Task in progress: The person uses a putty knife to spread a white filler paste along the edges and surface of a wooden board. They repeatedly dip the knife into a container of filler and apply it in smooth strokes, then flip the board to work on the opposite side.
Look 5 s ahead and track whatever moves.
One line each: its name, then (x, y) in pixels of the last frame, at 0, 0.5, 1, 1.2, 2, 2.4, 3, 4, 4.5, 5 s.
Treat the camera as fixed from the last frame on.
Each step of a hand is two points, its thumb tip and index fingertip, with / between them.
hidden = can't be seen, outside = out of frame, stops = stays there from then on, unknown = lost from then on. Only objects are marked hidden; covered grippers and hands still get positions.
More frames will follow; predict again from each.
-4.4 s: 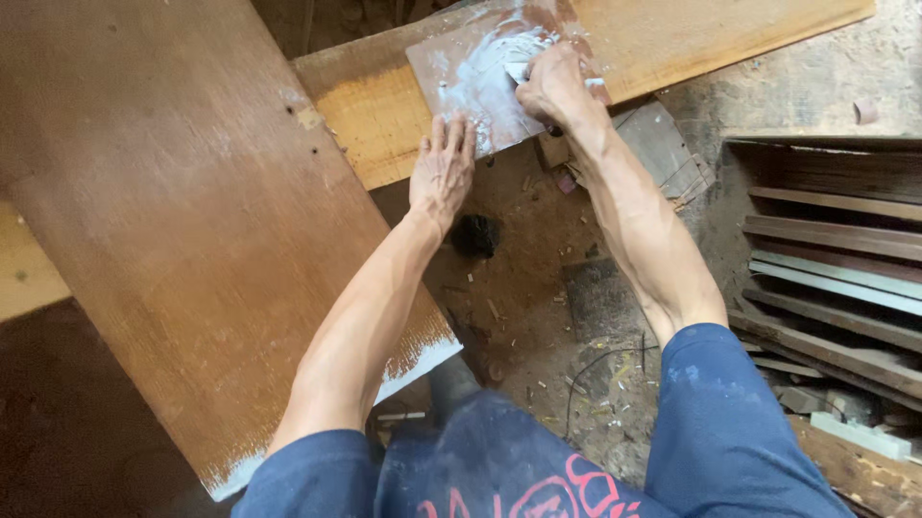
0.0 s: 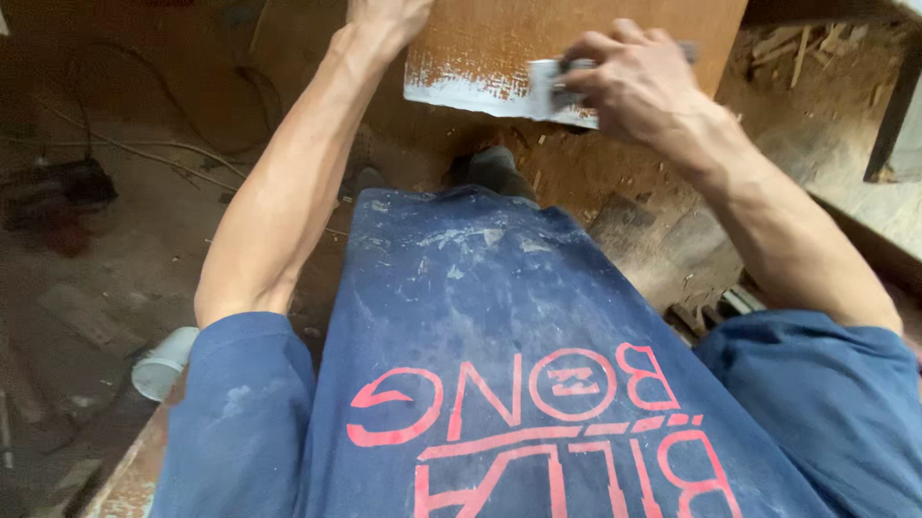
putty knife: (565, 86) (630, 102) (645, 83) (695, 97) (519, 110) (545, 100) (482, 112) (541, 117) (551, 110) (580, 108)
right hand: (602, 100)/(555, 94) (662, 130)/(620, 114) (679, 103)/(647, 89) (680, 126)/(686, 106) (504, 114)/(539, 107) (521, 96)/(552, 93) (466, 104)/(496, 106) (513, 109)/(546, 116) (530, 105)/(562, 107) (551, 107)/(586, 112)

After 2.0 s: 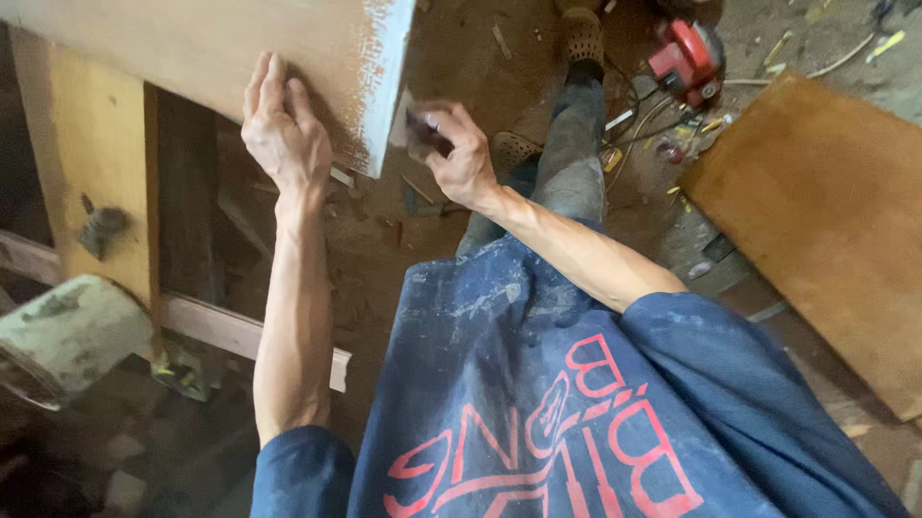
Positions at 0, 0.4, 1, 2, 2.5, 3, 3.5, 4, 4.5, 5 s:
putty knife: (415, 127) (414, 93) (408, 163) (428, 105) (428, 85) (436, 46) (446, 17) (425, 69) (538, 14) outside
left hand: (291, 80)/(274, 54) (287, 76)/(272, 50) (296, 75)/(289, 49) (286, 102)/(272, 72) (283, 104)/(268, 76) (288, 105)/(273, 75) (300, 91)/(286, 66) (306, 79)/(300, 50) (326, 119)/(309, 97) (359, 204)/(339, 192)
right hand: (416, 141)/(416, 107) (404, 119)/(408, 87) (398, 175)/(406, 148) (412, 133)/(427, 100) (418, 107)/(428, 73) (427, 81)/(441, 41) (443, 58)/(450, 19) (422, 104)/(432, 68) (558, 36)/(534, 6) outside

